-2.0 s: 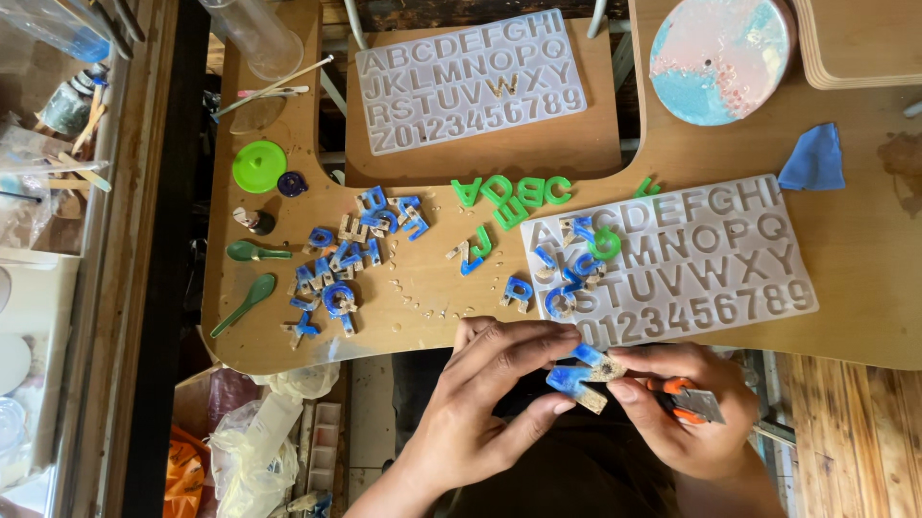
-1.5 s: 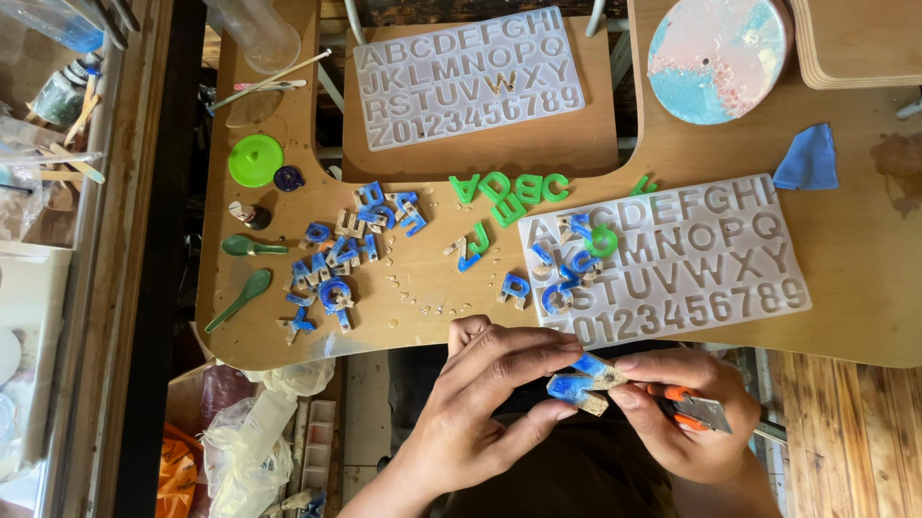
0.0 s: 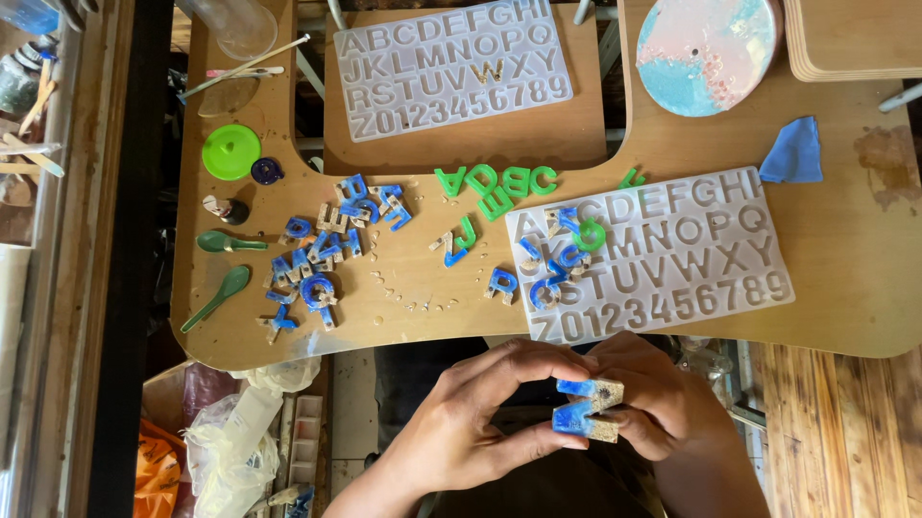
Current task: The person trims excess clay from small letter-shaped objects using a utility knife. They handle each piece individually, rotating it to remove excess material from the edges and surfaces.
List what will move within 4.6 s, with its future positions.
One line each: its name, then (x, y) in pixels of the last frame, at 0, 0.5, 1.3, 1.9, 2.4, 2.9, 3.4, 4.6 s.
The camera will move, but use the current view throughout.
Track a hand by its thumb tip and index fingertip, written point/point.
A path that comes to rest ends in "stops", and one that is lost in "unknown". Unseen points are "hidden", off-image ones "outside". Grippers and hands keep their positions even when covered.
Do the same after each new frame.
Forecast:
blue and beige letter N: (586, 410) (574, 391) (587, 429) stops
left hand: (576, 447)/(578, 375) (565, 427)/(561, 360) (580, 469)/(586, 395) (578, 467)/(583, 392) stops
right hand: (610, 416)/(591, 408) (645, 399)/(632, 390) (620, 430)/(602, 413) (618, 429)/(588, 406) (616, 427)/(591, 410) (603, 427)/(584, 409) (593, 431)/(573, 408) (611, 420)/(591, 404)

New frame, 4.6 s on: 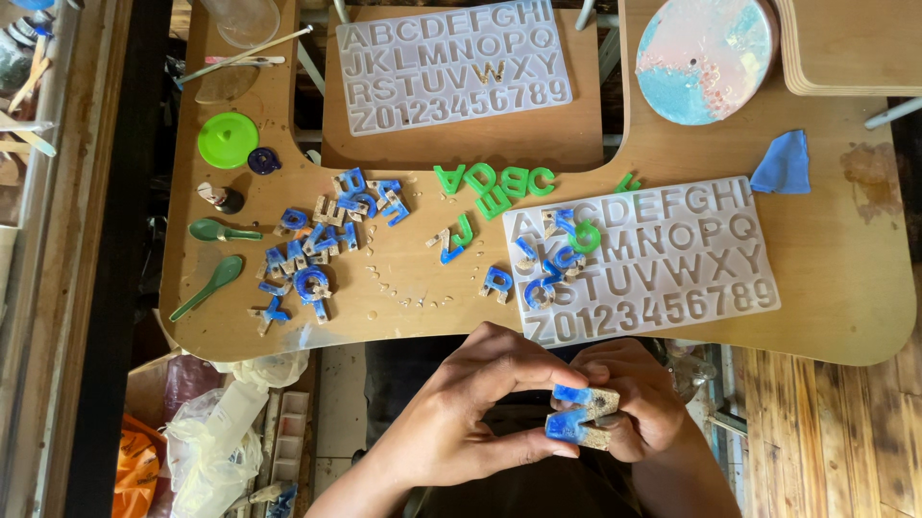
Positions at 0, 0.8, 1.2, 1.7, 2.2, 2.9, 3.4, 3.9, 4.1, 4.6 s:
orange utility knife: hidden (646, 396) (668, 415) (668, 424) (659, 428) (661, 414) (657, 396) (659, 395) (646, 407) (642, 406)
blue and beige letter N: (582, 416) (580, 413) (580, 411) (576, 395) (574, 391) (566, 399) (563, 400) (562, 398) (559, 395) (562, 383)
left hand: (572, 457)/(577, 383) (571, 448)/(578, 385) (570, 439)/(583, 374) (558, 419)/(554, 386) (543, 400)/(534, 383) (552, 427)/(564, 362) (552, 435)/(548, 377) (553, 435)/(546, 377) (549, 432)/(542, 372) (542, 415)/(542, 359)
right hand: (606, 415)/(586, 400) (629, 438)/(621, 375) (607, 411)/(626, 392) (591, 414)/(629, 400) (585, 411)/(585, 402) (590, 412)/(612, 395) (589, 397)/(596, 367) (593, 396)/(609, 381) (585, 424)/(593, 390) (578, 408)/(590, 385)

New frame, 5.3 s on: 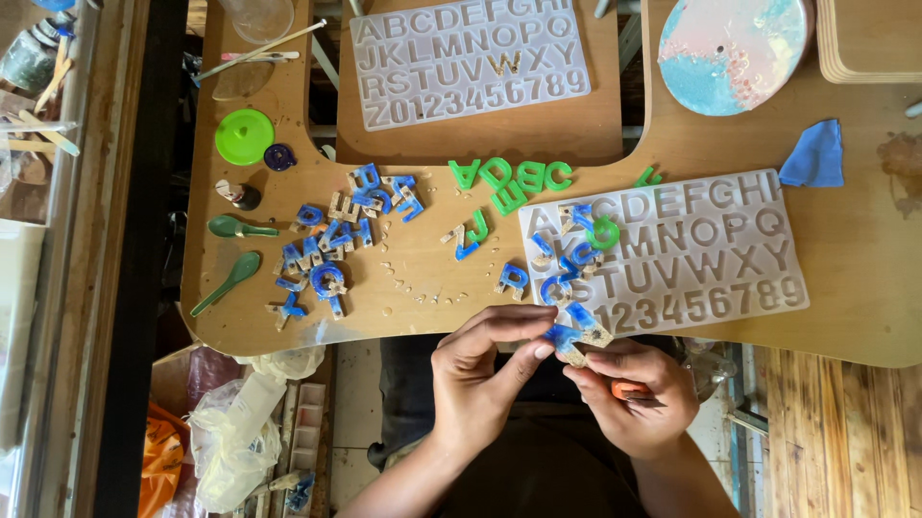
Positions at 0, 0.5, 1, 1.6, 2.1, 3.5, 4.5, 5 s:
orange utility knife: (631, 391) (612, 387) (620, 347) (601, 346) (596, 340) (604, 333) (623, 380) (637, 398)
blue and beige letter N: (576, 332) (575, 333) (555, 306) (548, 312) (547, 317) (576, 284) stops
blue and beige letter F: (409, 206) (409, 206) (409, 206) (409, 206) (409, 206) (488, 308) (562, 371) (558, 373)
left hand: (551, 347)/(549, 331) (548, 341)/(541, 329) (539, 315)/(526, 304) (543, 323)/(524, 296) (526, 306)/(532, 304) (504, 328)/(489, 285) (551, 395)/(538, 352) (541, 386)/(523, 376)
right hand: (571, 373)/(600, 361) (554, 364)/(588, 360) (580, 340)/(583, 295) (567, 335)/(569, 290) (567, 347)/(562, 299) (576, 339)/(576, 317) (581, 369)/(568, 352) (576, 394)/(582, 361)

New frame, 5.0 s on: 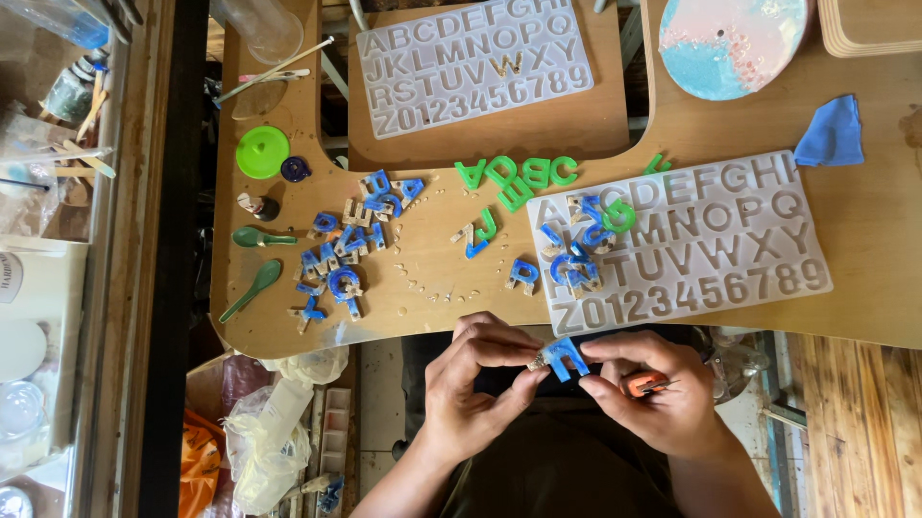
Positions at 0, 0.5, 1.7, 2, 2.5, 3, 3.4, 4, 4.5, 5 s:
orange utility knife: (645, 383) (663, 393) (627, 390) (625, 393) (624, 390) (619, 394) (637, 396) (667, 400) (661, 382) (647, 372)
blue and beige letter F: (560, 358) (574, 380) (579, 394) (578, 396) (578, 397) (590, 396) (593, 395) (589, 389) (590, 357) (573, 349)
left hand: (546, 372)/(527, 362) (556, 413)/(547, 362) (593, 449)/(588, 372) (590, 454)/(589, 372) (593, 453)/(591, 372) (598, 448)/(600, 372) (600, 448)/(601, 371) (595, 435)/(598, 363) (590, 397)/(571, 334) (563, 378)/(549, 371)
right hand: (585, 382)/(589, 348) (603, 374)/(606, 357) (623, 398)/(614, 392) (620, 398)/(610, 388) (622, 400)/(613, 388) (623, 404)/(601, 384) (621, 405)/(601, 390) (609, 406)/(622, 384) (614, 374)/(623, 354) (603, 363)/(612, 340)

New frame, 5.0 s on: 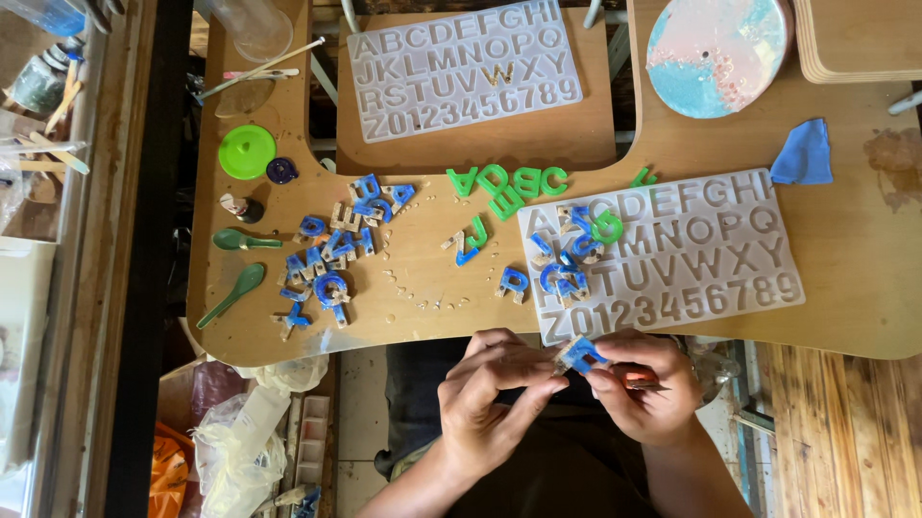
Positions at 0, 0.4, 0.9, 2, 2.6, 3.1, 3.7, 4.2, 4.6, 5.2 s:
orange utility knife: (640, 380) (634, 375) (623, 350) (624, 363) (628, 355) (690, 415) (687, 412) (681, 398) (670, 392) (642, 400)
blue and beige letter F: (576, 357) (581, 365) (552, 318) (566, 293) stops
blue and beige letter A: (399, 196) (399, 196) (399, 196) (400, 197) (599, 337) (643, 408) (658, 412) (647, 418) (631, 411) (602, 401)
left hand: (562, 386)/(548, 379) (556, 382)/(551, 382) (532, 328)/(528, 322) (403, 214)/(395, 188) (586, 347)/(573, 328) (597, 410)/(605, 386) (607, 446)/(598, 409) (598, 458)/(629, 389) (600, 461)/(621, 389) (586, 437)/(582, 371)
right hand: (596, 371)/(605, 348) (593, 372)/(612, 340) (590, 344)/(587, 321) (599, 345)/(601, 337) (584, 354)/(588, 316) (631, 401)/(628, 377) (637, 406)/(646, 379) (634, 410)/(653, 394) (621, 402)/(639, 382) (635, 456)/(600, 406)

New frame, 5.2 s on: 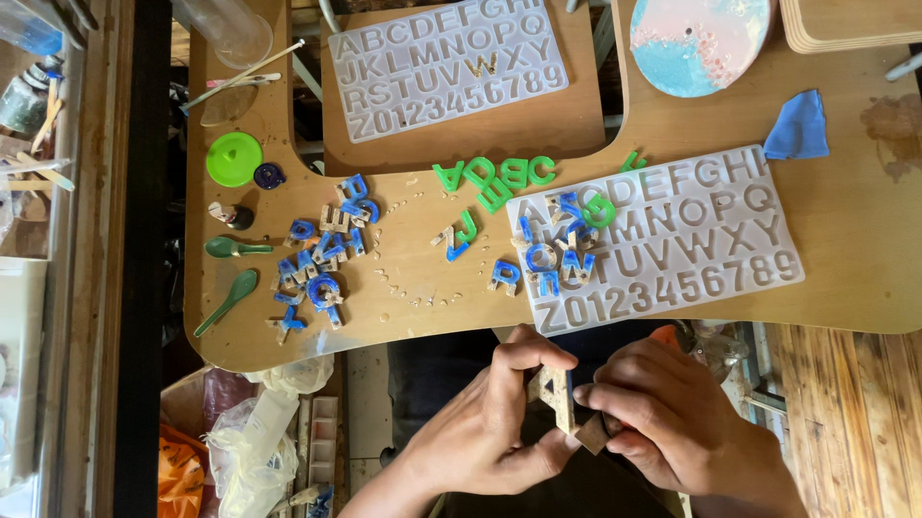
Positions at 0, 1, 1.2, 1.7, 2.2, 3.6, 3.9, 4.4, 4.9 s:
orange utility knife: (627, 388) (613, 384) (609, 383) (603, 377) (602, 374) (643, 407) stops
blue and beige letter A: (555, 394) (550, 397) (547, 396) (543, 392) (541, 394) (561, 377) (564, 382) (558, 367) (558, 372)
left hand: (570, 428)/(562, 362) (587, 448)/(556, 370) (583, 443)/(555, 372) (571, 440)/(551, 371) (563, 427)/(548, 375) (548, 389)/(544, 352) (546, 386)/(531, 371) (571, 412)/(539, 342) (561, 403)/(542, 367)
right hand: (620, 445)/(585, 396) (589, 435)/(577, 398) (585, 435)/(571, 391) (578, 427)/(565, 382) (577, 419)/(561, 377) (575, 399)/(601, 393) (587, 403)/(609, 383) (585, 390)/(605, 380) (581, 391)/(595, 377)

